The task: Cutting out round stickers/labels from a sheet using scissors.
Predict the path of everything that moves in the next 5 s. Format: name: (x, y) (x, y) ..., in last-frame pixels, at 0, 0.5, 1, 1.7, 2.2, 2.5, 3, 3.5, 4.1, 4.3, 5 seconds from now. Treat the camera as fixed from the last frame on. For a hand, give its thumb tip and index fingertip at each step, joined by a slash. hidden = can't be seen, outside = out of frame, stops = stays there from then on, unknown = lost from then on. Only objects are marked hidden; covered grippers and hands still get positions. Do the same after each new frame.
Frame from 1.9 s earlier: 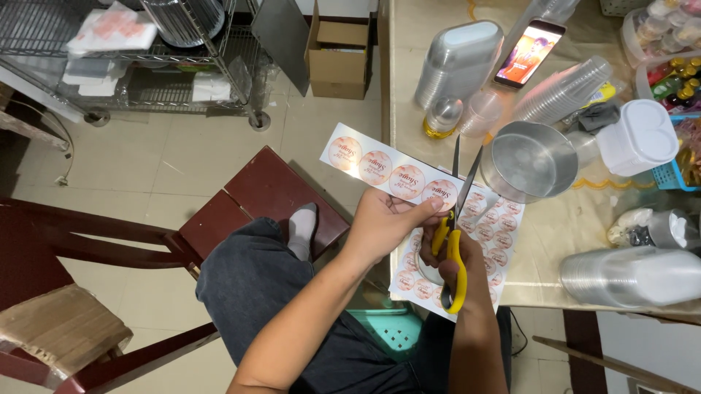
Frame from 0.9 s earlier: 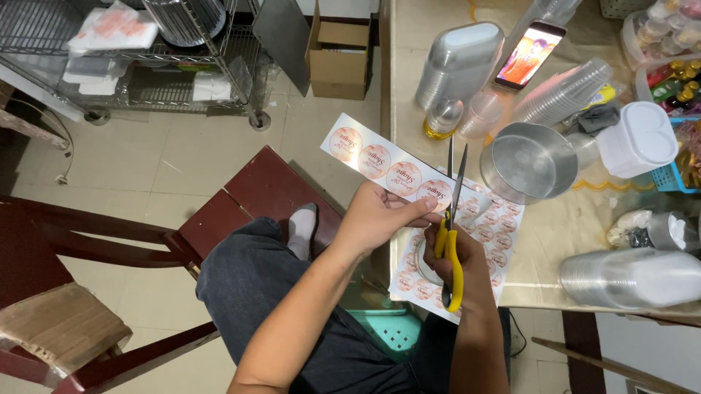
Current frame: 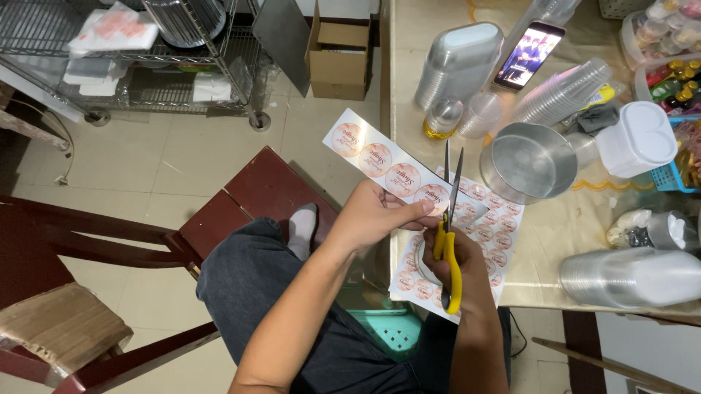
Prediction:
strip of four round pink stickers: (390, 170) (390, 170) (389, 165) (395, 150) (398, 153) (397, 154) (394, 156) (399, 155) (400, 153) stops
right hand: (437, 263)/(426, 237) (428, 256)/(428, 241) (427, 255)/(437, 228) (432, 255)/(438, 221) (437, 260)/(432, 224) (446, 263)/(431, 222) (432, 256)/(431, 222) (445, 263)/(444, 227) (440, 243)/(446, 224) (443, 262)/(442, 227) (442, 265)/(446, 224)

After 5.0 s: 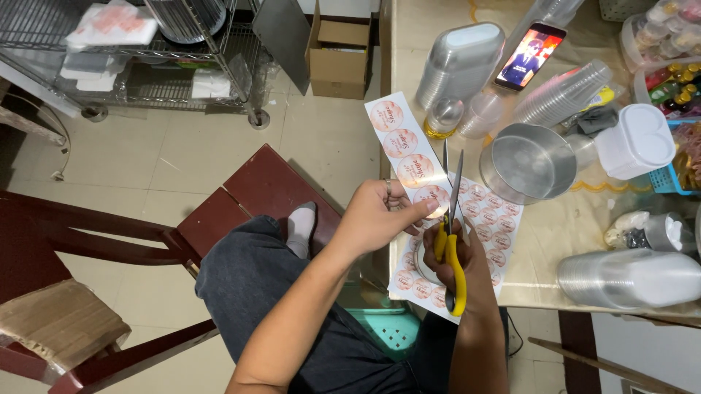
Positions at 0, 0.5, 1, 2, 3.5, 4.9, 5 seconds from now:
yellow-handled scissors: (449, 230) (447, 230) (438, 218) (436, 220) (447, 231) (453, 224) (454, 223)
strip of four round pink stickers: (407, 155) (407, 155) (422, 137) (419, 144) (358, 107) (432, 142) (432, 141)
left hand: (433, 206)/(433, 205) (430, 205)/(427, 210) (425, 188)/(391, 154) (434, 197)/(398, 159) (375, 157)/(370, 137) (432, 201)/(439, 182) (433, 200)/(439, 183)
right hand: (444, 266)/(447, 225) (462, 237)/(448, 228) (420, 244)/(437, 221) (420, 242)/(429, 225) (446, 266)/(434, 225) (454, 263)/(431, 216) (455, 265)/(431, 220)

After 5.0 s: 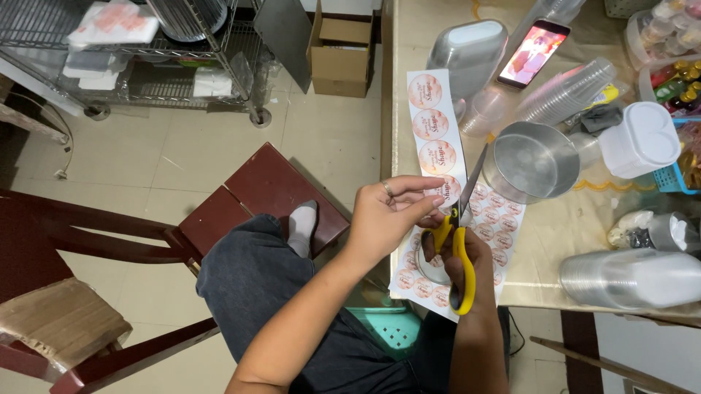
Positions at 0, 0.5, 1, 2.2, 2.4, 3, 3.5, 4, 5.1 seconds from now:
strip of four round pink stickers: (434, 140) (430, 143) (431, 146) (440, 140) (440, 140) (439, 140) (438, 136) (445, 143) (458, 144)
left hand: (434, 200)/(440, 182) (435, 200)/(442, 182) (436, 202)/(444, 183) (435, 207)/(442, 163) (434, 208)/(439, 161) (432, 208)/(435, 160) (437, 190)/(436, 188) stops
right hand: (457, 265)/(432, 220) (445, 261)/(435, 217) (453, 264)/(437, 217) (464, 270)/(435, 219) (456, 269)/(436, 219) (453, 269)/(437, 221) (429, 257)/(434, 222) (437, 262)/(428, 220) (447, 261)/(420, 215)

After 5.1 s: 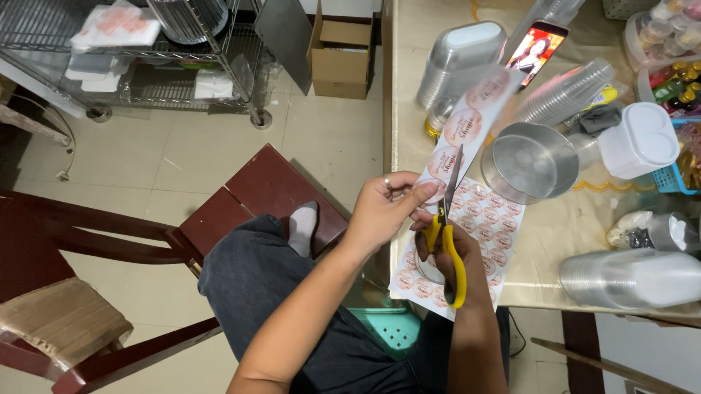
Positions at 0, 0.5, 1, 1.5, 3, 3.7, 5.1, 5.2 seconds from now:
strip of four round pink stickers: (458, 142) (446, 139) (445, 139) (447, 141) (455, 148) (461, 155) (463, 167) (464, 166)
left hand: (430, 188)/(436, 192) (432, 187)/(427, 186) (433, 187)/(428, 188) (435, 189)/(430, 191) (436, 195)/(433, 195) (438, 202)/(430, 202) (430, 208)/(424, 207) (429, 206)/(425, 204)
right hand: (447, 259)/(421, 214) (444, 261)/(422, 226) (427, 250)/(422, 225) (438, 259)/(428, 223) (445, 266)/(428, 222) stops

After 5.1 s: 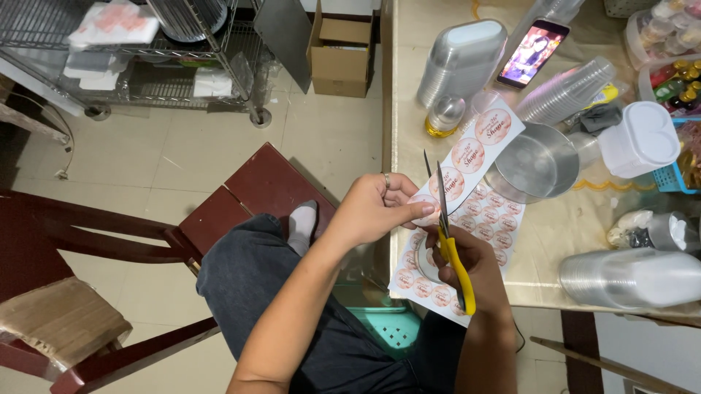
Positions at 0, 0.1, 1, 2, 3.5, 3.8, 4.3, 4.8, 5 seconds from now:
strip of four round pink stickers: (461, 166) (463, 166) (490, 170) (482, 167) (478, 165) (480, 164) (477, 172) (483, 174) (483, 173)
left hand: (428, 208)/(422, 207) (428, 206)/(424, 204) (437, 200)/(437, 206) (435, 201)/(431, 207) (429, 197)/(429, 205) (426, 195)/(427, 203) (432, 200)/(430, 209) (435, 203)/(431, 213) (437, 204)/(435, 214)
right hand: (441, 273)/(431, 227) (443, 272)/(430, 226) (458, 274)/(425, 234) (443, 266)/(428, 225) (489, 285)/(419, 232) (476, 280)/(415, 241) (476, 275)/(421, 241) (464, 274)/(428, 230) (460, 272)/(429, 239)

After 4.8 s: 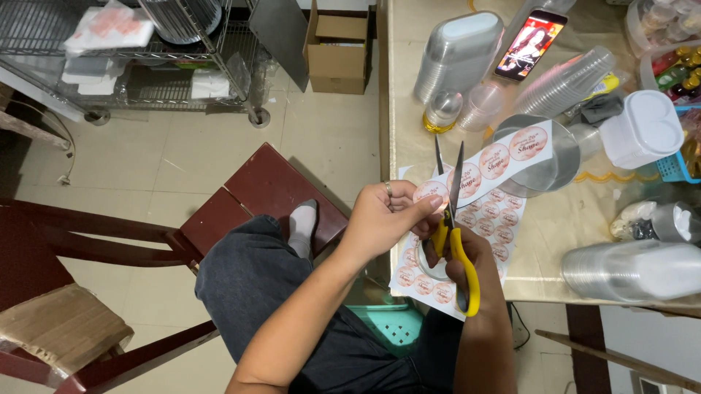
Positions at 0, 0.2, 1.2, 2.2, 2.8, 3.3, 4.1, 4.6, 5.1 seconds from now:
strip of four round pink stickers: (482, 170) (482, 169) (481, 181) (480, 175) (483, 185) (483, 186) (486, 192) (484, 200) (482, 198)
left hand: (433, 200)/(430, 210) (435, 201)/(433, 211) (428, 206)/(425, 215) (429, 190)/(431, 193) (428, 192)/(430, 199) (429, 195)/(430, 203) stops
right hand: (462, 272)/(427, 227) (459, 269)/(429, 237) (447, 274)/(424, 236) (439, 252)/(424, 215) (442, 257)/(424, 216) (443, 260)/(426, 215) (445, 263)/(426, 218) (437, 262)/(429, 222) (443, 261)/(426, 224)

